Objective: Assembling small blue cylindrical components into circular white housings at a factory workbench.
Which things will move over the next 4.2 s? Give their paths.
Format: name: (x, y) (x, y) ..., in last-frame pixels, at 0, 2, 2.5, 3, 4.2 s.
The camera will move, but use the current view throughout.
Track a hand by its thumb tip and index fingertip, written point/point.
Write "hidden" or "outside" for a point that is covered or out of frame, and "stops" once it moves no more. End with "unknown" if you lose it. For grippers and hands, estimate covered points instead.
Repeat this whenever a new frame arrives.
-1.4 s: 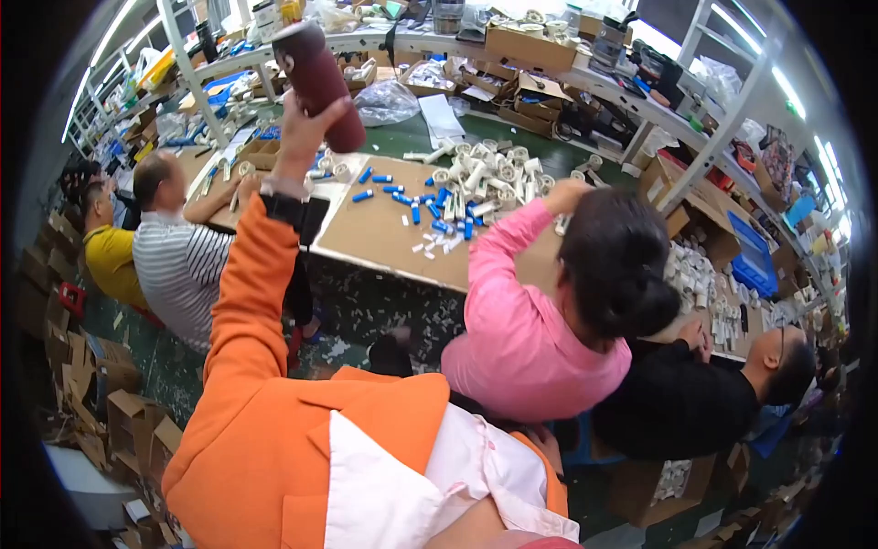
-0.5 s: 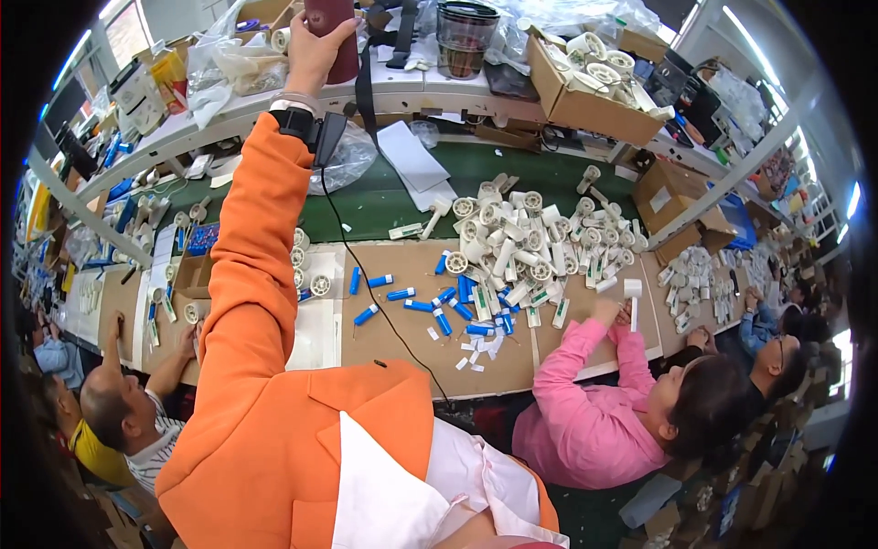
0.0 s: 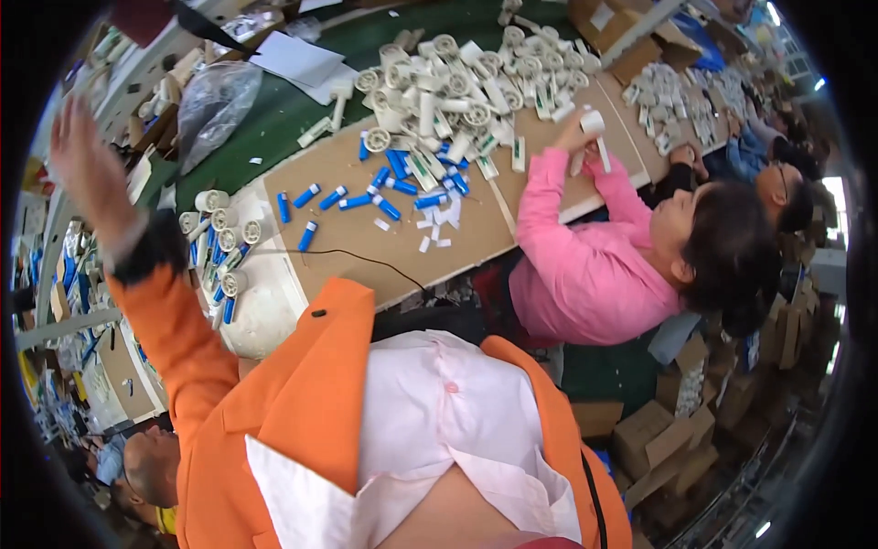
left hand: (88, 105)/(83, 83) (326, 318)/(332, 312) (324, 331)/(326, 314) (332, 318)/(336, 317) (317, 346)/(314, 335)
right hand: (515, 357)/(510, 358) (539, 428)/(536, 424) (481, 304)/(481, 302) (496, 285)/(498, 281) (498, 258)/(503, 249)

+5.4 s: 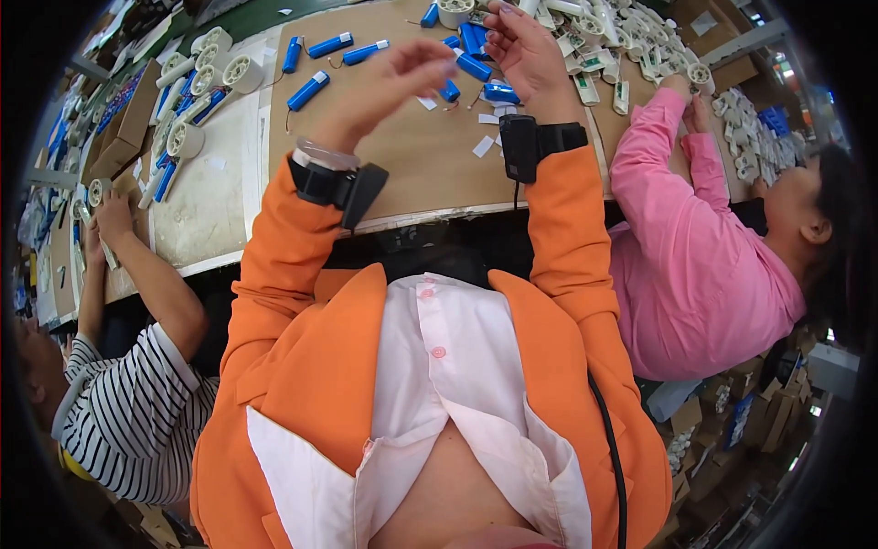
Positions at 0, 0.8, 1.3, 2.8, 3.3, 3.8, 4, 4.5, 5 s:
white fan housing with wired cover: hidden hidden hidden outside outside (387, 46) (389, 74) (377, 105) (394, 130)
blue cylindrical battery: hidden hidden hidden hidden hidden hidden hidden (439, 104) (479, 101)
bunch of blue batteries: (324, 60) (324, 60) (324, 60) (458, 75) (444, 76) hidden hidden hidden hidden
left hand: (445, 70)/(449, 57) outside/(452, 1) (258, 5)/outside (449, 101)/(447, 52) (428, 112)/(429, 66) (413, 94)/(413, 60) (374, 110)/(379, 92) (373, 128)/(351, 92) (386, 91)/(371, 69)
right hand: (506, 11)/(494, 8) outside (353, 138)/(345, 145) (520, 29)/(536, 22) (534, 18)/(538, 20) (436, 84)/(447, 83) (416, 123)/(427, 116) (443, 108)/(442, 95) (468, 103)/(458, 76)

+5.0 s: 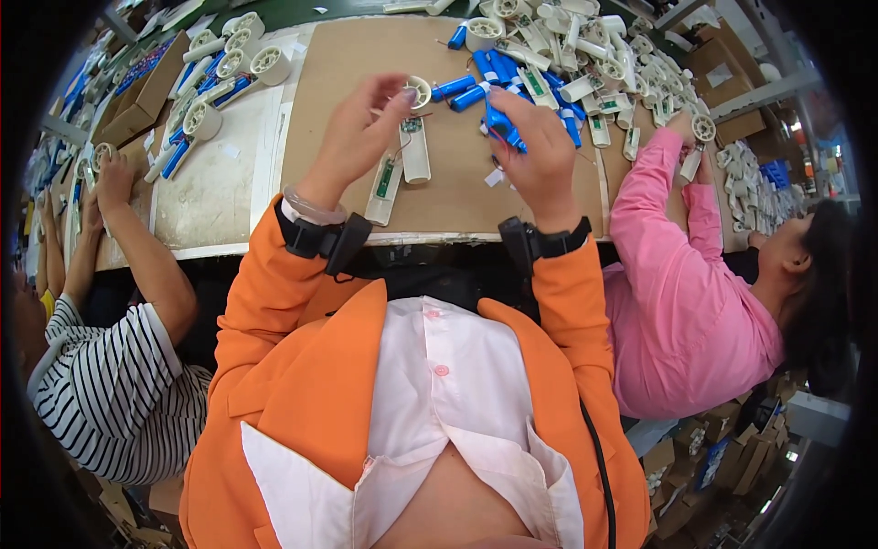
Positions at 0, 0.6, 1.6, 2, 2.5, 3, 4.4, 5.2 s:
blue cylindrical battery: (503, 129) (440, 116) (430, 102) (427, 104) (424, 106) (439, 109) (448, 132) (461, 153)
left hand: (416, 106)/(403, 81) (418, 104)/(428, 87) (423, 101)/(430, 84) (424, 111)/(425, 88) (424, 106)/(424, 90) (448, 100)/(438, 98) (445, 119)/(465, 110) (451, 140)/(483, 126)
right hand: (492, 130)/(488, 103) (494, 126)/(486, 100) (443, 146)/(459, 116) (447, 143)/(450, 114) (450, 146)/(451, 123) (476, 135)/(472, 125) (493, 164)/(500, 119) (458, 194)/(472, 113)

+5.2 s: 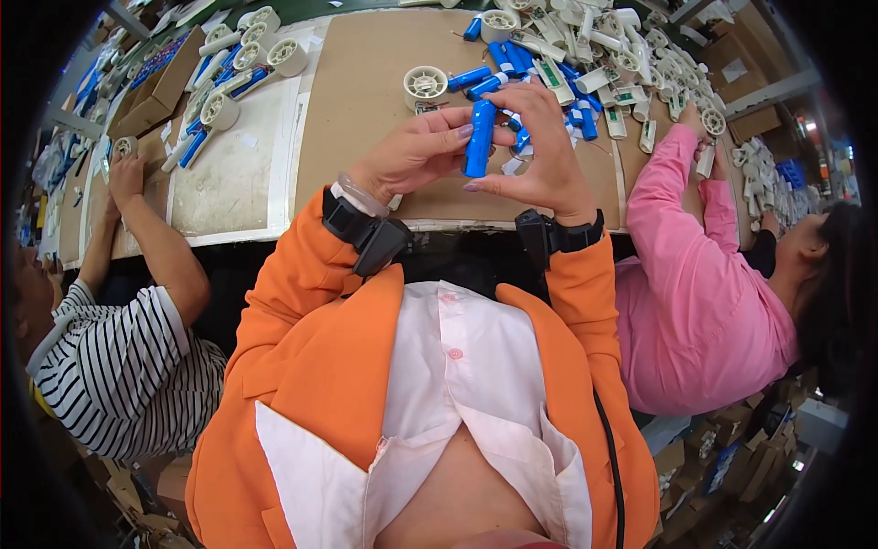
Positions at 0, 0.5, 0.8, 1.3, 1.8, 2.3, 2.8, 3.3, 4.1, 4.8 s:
white fan housing with wired cover: (427, 95) (427, 95) (426, 112) (431, 119) (433, 117) (437, 118) (437, 118) (440, 122) (465, 119) (438, 124)
blue cylindrical battery: (480, 139) (474, 138) (452, 143) (458, 144) (450, 147) (447, 154) (444, 154) (447, 155) (435, 161) (449, 160)
left hand: (469, 125)/(501, 113) (425, 130)/(424, 60) (435, 127)/(449, 66) (435, 120)/(454, 73) (440, 122)/(455, 73) (445, 129)/(458, 75) (447, 129)/(459, 72) (451, 136)/(456, 75) (436, 140)/(446, 82) (447, 137)/(456, 81)
right hand: (477, 180)/(490, 99) (477, 169)/(475, 108) (459, 172)/(451, 116) (467, 172)/(457, 121) (460, 171)/(450, 122) (454, 176)/(455, 125) (450, 178)/(451, 127) (479, 134)/(480, 111) (459, 136)/(458, 131) (468, 130)/(462, 132)

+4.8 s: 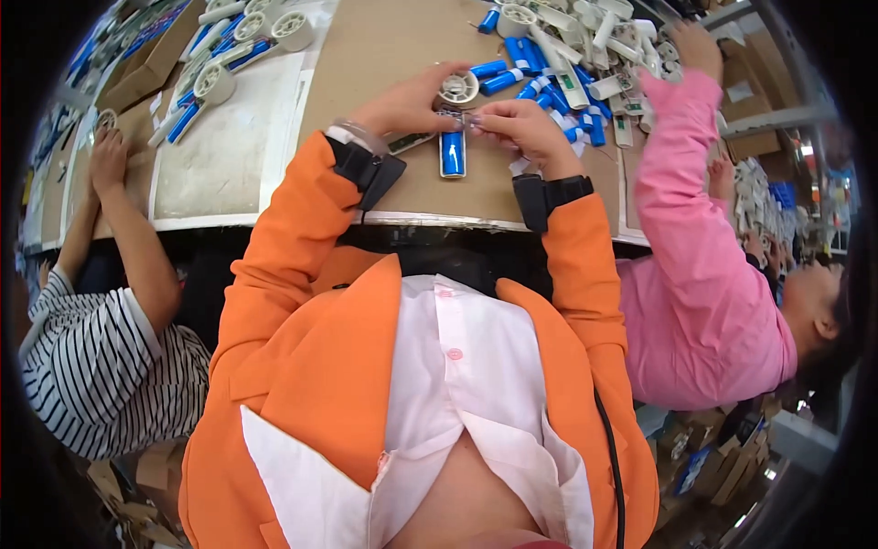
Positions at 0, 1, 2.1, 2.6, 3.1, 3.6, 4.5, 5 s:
white fan housing with wired cover: (456, 108) (451, 109) (448, 109) (449, 108) (450, 110) (447, 108) (339, 75) (249, 84)
blue cylindrical battery: (451, 148) (448, 149) (446, 149) (446, 150) (446, 150) (447, 145) (304, 118) (235, 115)
left hand: (452, 124)/(466, 66) (454, 120)/(467, 62) (451, 122)/(467, 64) (455, 128)/(466, 70) (452, 122)/(468, 64) (438, 100)/(431, 58) (326, 97)/(335, 51) (329, 60)/(313, 17)
right hand: (475, 118)/(468, 120) (466, 114)/(466, 109) (467, 114)/(467, 106) (468, 117)/(465, 110) (467, 119)/(464, 113) (497, 119)/(494, 110) (492, 165)/(493, 158) (543, 84)/(546, 78)

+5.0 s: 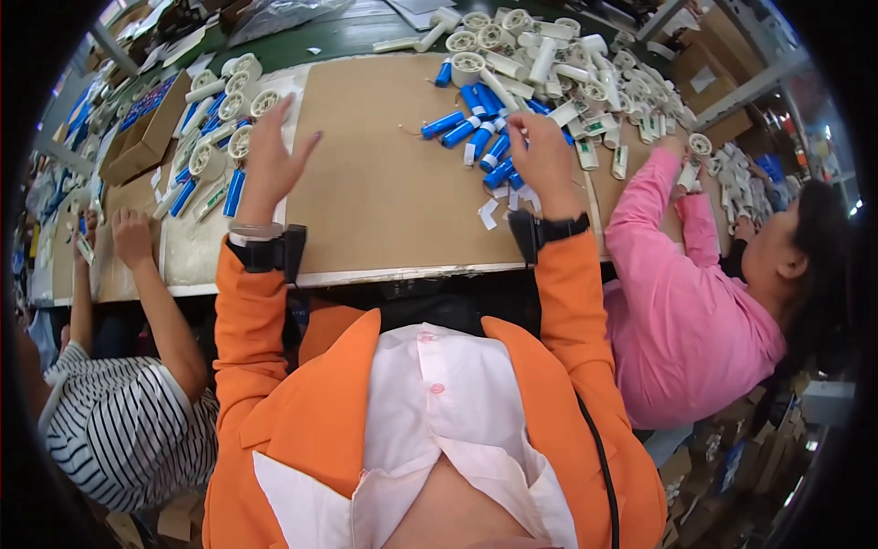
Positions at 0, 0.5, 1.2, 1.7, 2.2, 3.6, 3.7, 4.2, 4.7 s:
white fan housing with wired cover: hidden (504, 80) (415, 141) (412, 153) (401, 172) (404, 198) stops
blue cylindrical battery: (442, 125) (442, 125) (442, 125) (442, 125) (442, 125) (406, 146) stops
left hand: (311, 133)/(291, 95) (405, 171)/(403, 137) (408, 174)/(401, 141) (389, 169)/(393, 130) (387, 179)/(402, 127) (412, 135)/(419, 121) (420, 140)/(420, 125) (424, 143)/(425, 136) (425, 143)/(417, 131)
right hand: (508, 129)/(511, 122) (488, 99)/(496, 96) (429, 201)/(440, 187) (440, 185)/(444, 168) (444, 170)/(444, 161) (430, 175)/(431, 153) (430, 176)/(431, 156) (438, 174)/(435, 165) (434, 176)/(437, 170)

